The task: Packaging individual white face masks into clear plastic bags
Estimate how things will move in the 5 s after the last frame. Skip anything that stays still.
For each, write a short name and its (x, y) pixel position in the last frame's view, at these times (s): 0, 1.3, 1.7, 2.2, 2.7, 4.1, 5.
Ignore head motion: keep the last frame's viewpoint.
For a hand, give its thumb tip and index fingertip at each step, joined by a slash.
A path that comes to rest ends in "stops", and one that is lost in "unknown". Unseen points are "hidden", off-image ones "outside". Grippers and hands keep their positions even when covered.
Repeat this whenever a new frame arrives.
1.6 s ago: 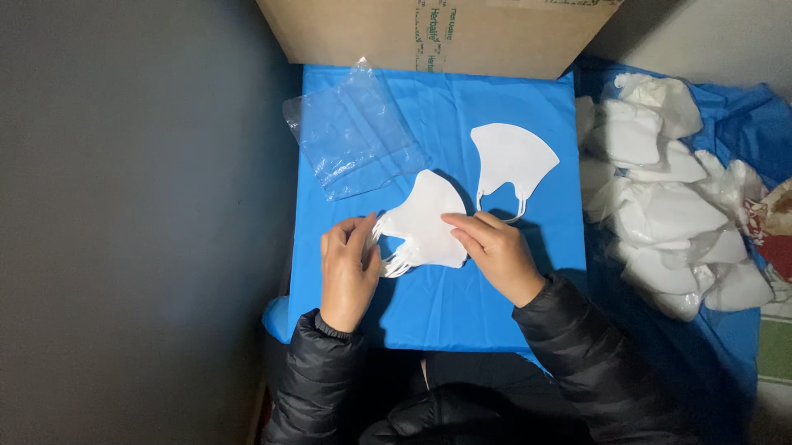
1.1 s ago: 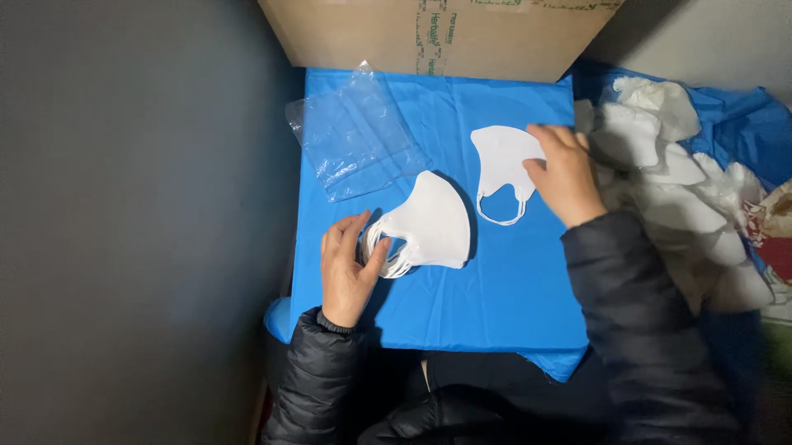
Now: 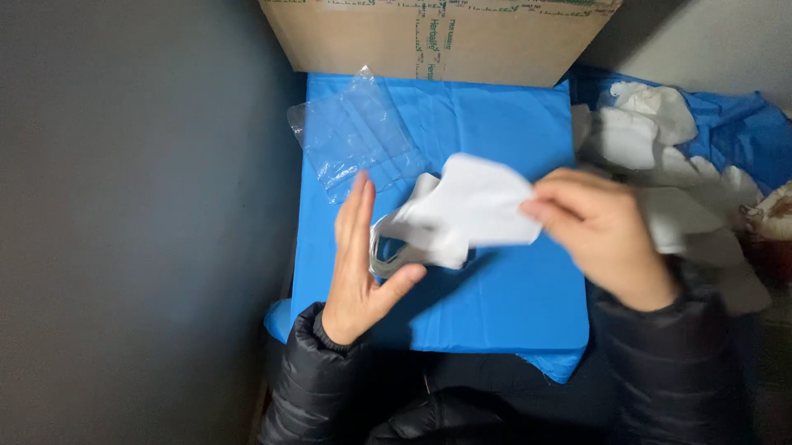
stack of white face masks: (427, 241) (428, 230) (430, 228) (422, 277) (422, 280) (420, 287) (419, 273)
single white face mask: (473, 208) (432, 223) hidden hidden hidden hidden hidden
left hand: (419, 268)/(373, 189) (421, 223)/(386, 194) (434, 229)/(410, 208) (424, 279)/(420, 249) (429, 292)/(414, 260) (417, 289)/(416, 277) (375, 310)/(372, 267)
right hand: (524, 205)/(531, 211) (452, 245)/(472, 197) (452, 247)/(474, 198) (448, 291)/(455, 235) (439, 293)/(455, 242) (446, 290)/(452, 247) (444, 270)/(449, 231)

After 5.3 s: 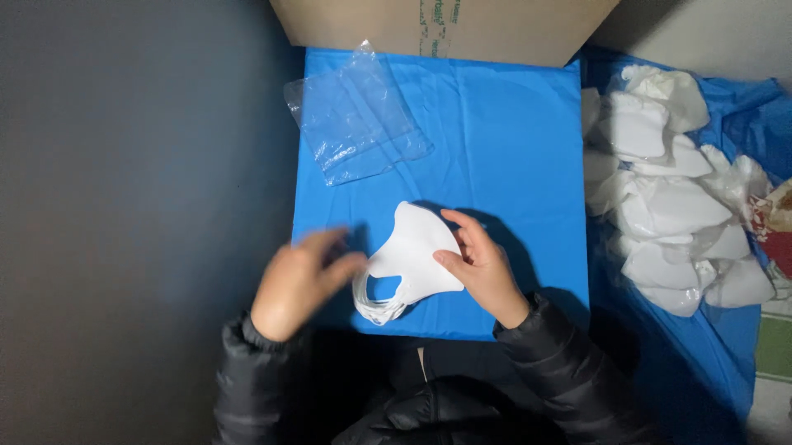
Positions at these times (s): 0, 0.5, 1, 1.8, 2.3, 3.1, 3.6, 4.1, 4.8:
stack of white face masks: (416, 257) (415, 259) (405, 257) (405, 247) (409, 245) (401, 232) (409, 225) (403, 202) (377, 165)
clear plastic bag: (356, 116) (364, 118) (398, 163) (398, 163) (396, 170) (391, 175) (392, 173) (393, 171) (373, 167)
left hand: (363, 260)/(348, 231) (342, 163)/(351, 148) (384, 201)/(388, 183) (385, 219)/(368, 178) (400, 237)/(387, 224) (379, 219)/(377, 235) (388, 241)/(391, 220) (368, 246)/(345, 197) (371, 239)/(350, 195)
right hand: (441, 255)/(448, 214) (436, 258)/(440, 214) (429, 246)/(415, 217) (428, 239)/(418, 221) (433, 236)/(428, 213) (433, 222)/(410, 213) (446, 210)/(400, 203) (422, 202)/(397, 185) (406, 194)/(380, 165)

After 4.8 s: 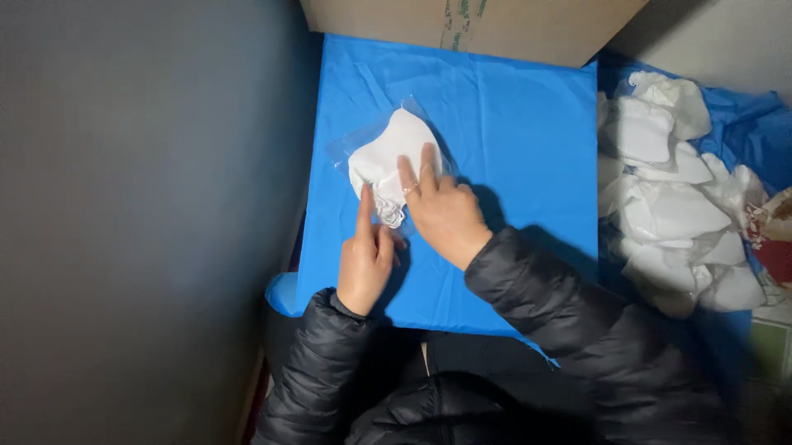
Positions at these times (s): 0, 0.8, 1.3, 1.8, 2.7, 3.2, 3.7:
stack of white face masks: (396, 157) (412, 172) (418, 179) (418, 179) (418, 177) (439, 210) (697, 385)
clear plastic bag: (394, 158) (409, 183) (414, 189) (415, 188) (411, 175) (432, 212) (693, 385)
left hand: (385, 231)/(366, 186) (371, 226)/(374, 189) (376, 240)/(390, 223) (400, 268)/(394, 231) (385, 207)/(347, 170) (411, 247)/(409, 241) (393, 260)/(392, 228)
right hand: (424, 187)/(399, 157) (436, 236)/(443, 199) (448, 261)/(456, 250) (471, 251)/(447, 231) (456, 200)/(457, 203) (483, 231)/(500, 181) (696, 401)/(693, 393)

